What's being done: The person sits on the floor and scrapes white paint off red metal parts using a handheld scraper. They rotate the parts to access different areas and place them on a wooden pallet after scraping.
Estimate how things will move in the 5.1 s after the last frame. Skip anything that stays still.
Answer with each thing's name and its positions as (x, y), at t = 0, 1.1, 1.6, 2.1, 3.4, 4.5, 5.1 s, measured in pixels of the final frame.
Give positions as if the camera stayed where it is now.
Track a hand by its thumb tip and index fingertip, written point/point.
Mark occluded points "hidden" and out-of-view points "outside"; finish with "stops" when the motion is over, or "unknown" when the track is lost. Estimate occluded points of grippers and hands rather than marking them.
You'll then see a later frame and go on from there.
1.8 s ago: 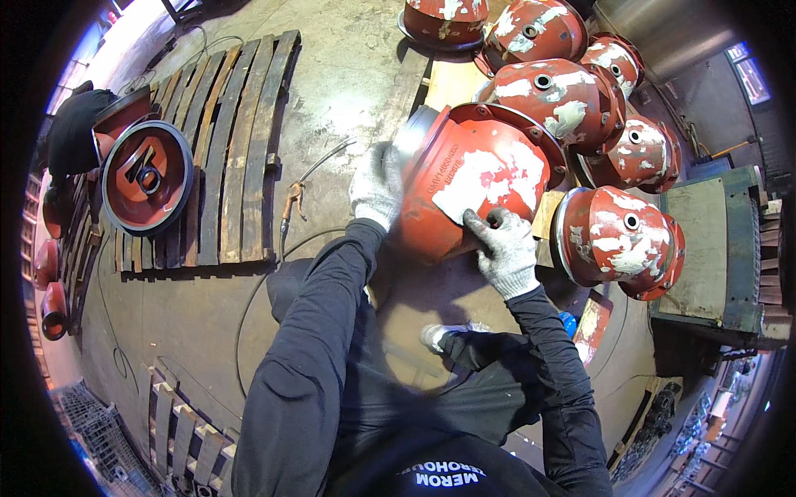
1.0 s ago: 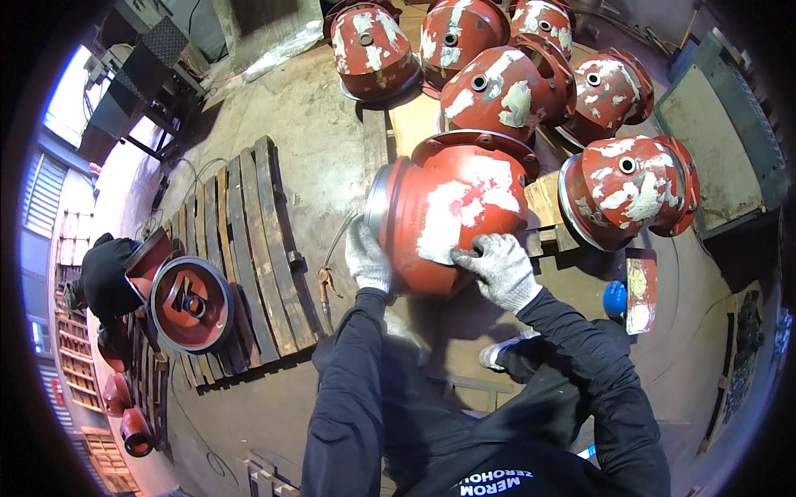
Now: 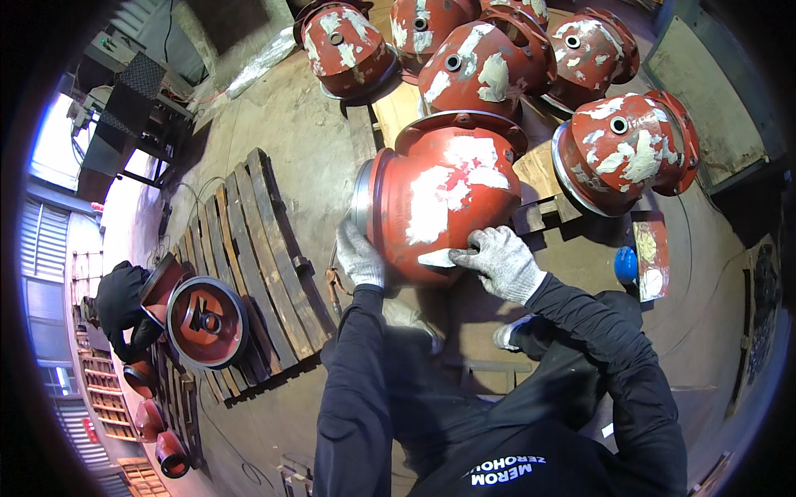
red metal elbow housing: (439, 199) (435, 201) (434, 201) (439, 201) (437, 208) (441, 216) (440, 223)
handheld scraper: (448, 258) (468, 205) (469, 186) (455, 234) (548, 116) hidden hidden
left hand: (349, 225)/(343, 222) (345, 228)/(346, 223) (344, 227)/(343, 225) (346, 227)/(345, 223) (365, 260)/(339, 255) (382, 293)/(351, 288) (337, 232)/(336, 238)
right hand: (485, 264)/(451, 249) (487, 221)/(472, 205) (480, 193)/(465, 180) (483, 239)/(462, 224) (535, 114)/(523, 111) (553, 131)/(545, 131) (559, 143)/(547, 148)

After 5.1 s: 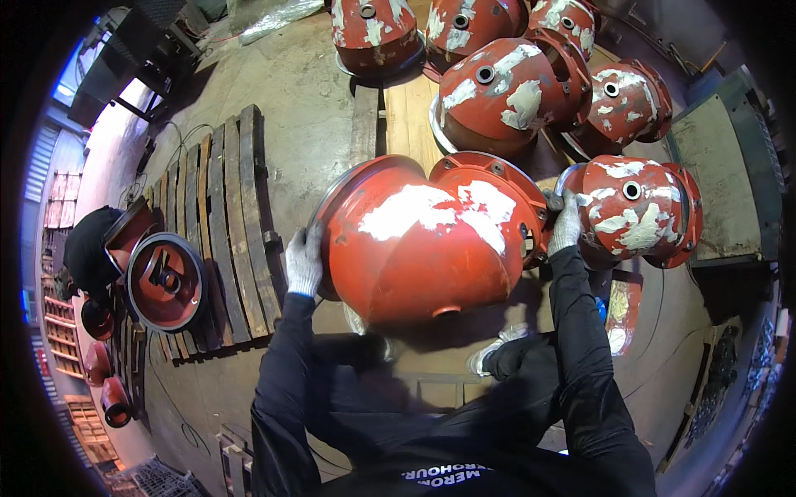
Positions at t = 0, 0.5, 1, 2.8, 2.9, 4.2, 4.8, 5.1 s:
red metal elbow housing: (425, 242) (422, 232) (384, 207) (377, 213) (381, 213) (424, 230) stops
handheld scraper: hidden (670, 246) (602, 367) (598, 350) (602, 349) (469, 244) (447, 243) (433, 236)
left hand: (317, 227)/(314, 230) (308, 210)/(308, 210) (272, 190)/(269, 189) (265, 190)/(267, 189) (271, 194)/(270, 191) (321, 205)/(312, 216) stops
right hand: (569, 191)/(554, 190) (658, 260)/(642, 253) (598, 375)/(605, 368) (599, 354)/(596, 346) (601, 356)/(599, 348) (478, 273)/(479, 249) (451, 276)/(451, 245) (437, 267)/(437, 240)

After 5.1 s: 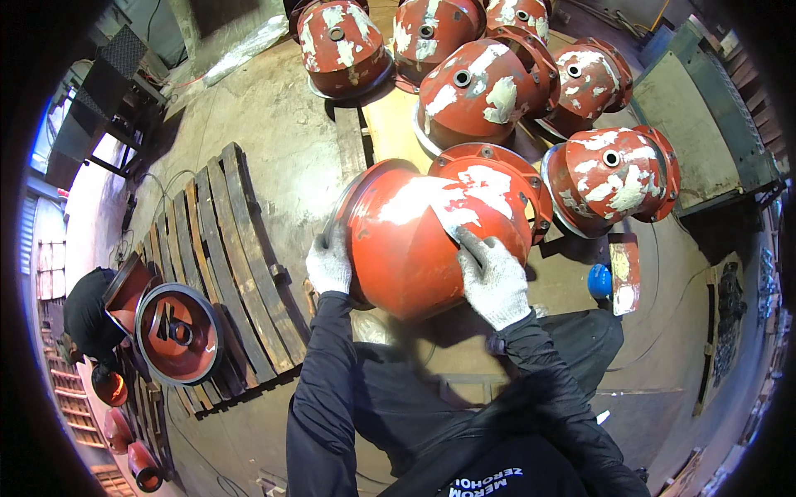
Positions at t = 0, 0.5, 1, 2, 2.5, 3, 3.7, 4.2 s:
handheld scraper: (455, 231) (451, 243) (453, 220) (453, 234) (493, 226) (497, 228) (495, 242) (505, 242)
left hand: (339, 224)/(328, 236) (339, 224)/(330, 235) (338, 225)/(330, 238) (335, 225)/(329, 238) (332, 224)/(329, 240) (329, 224)/(328, 239) stops
right hand: (464, 259)/(460, 234) (465, 270)/(457, 240) (473, 238)/(459, 220) (467, 251)/(462, 230) (502, 252)/(501, 228) (506, 252)/(502, 231) (499, 271)/(499, 239) (513, 273)/(511, 244)

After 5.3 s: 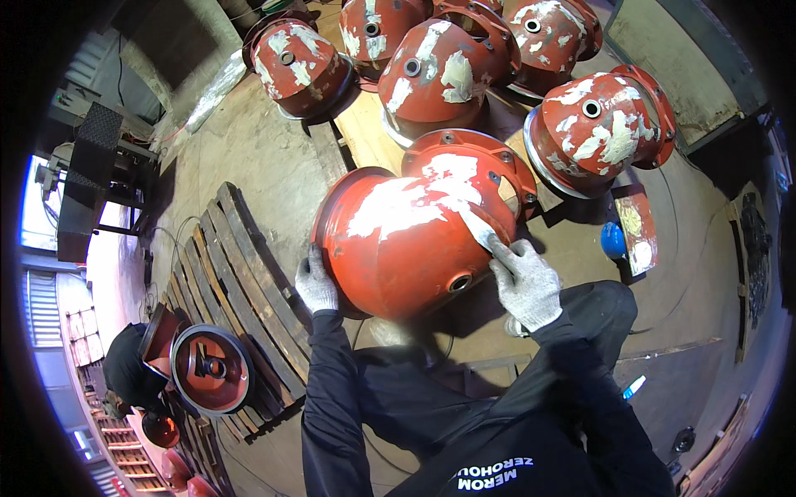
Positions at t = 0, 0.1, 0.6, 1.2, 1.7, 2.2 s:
handheld scraper: (484, 234) (486, 232) (474, 211) (482, 214) (454, 234) (435, 239)
right hand: (496, 265)/(488, 234) (498, 264)/(491, 234) (490, 225)/(476, 207) (499, 239)/(488, 214) (473, 260)/(461, 230) (445, 267)/(432, 236)

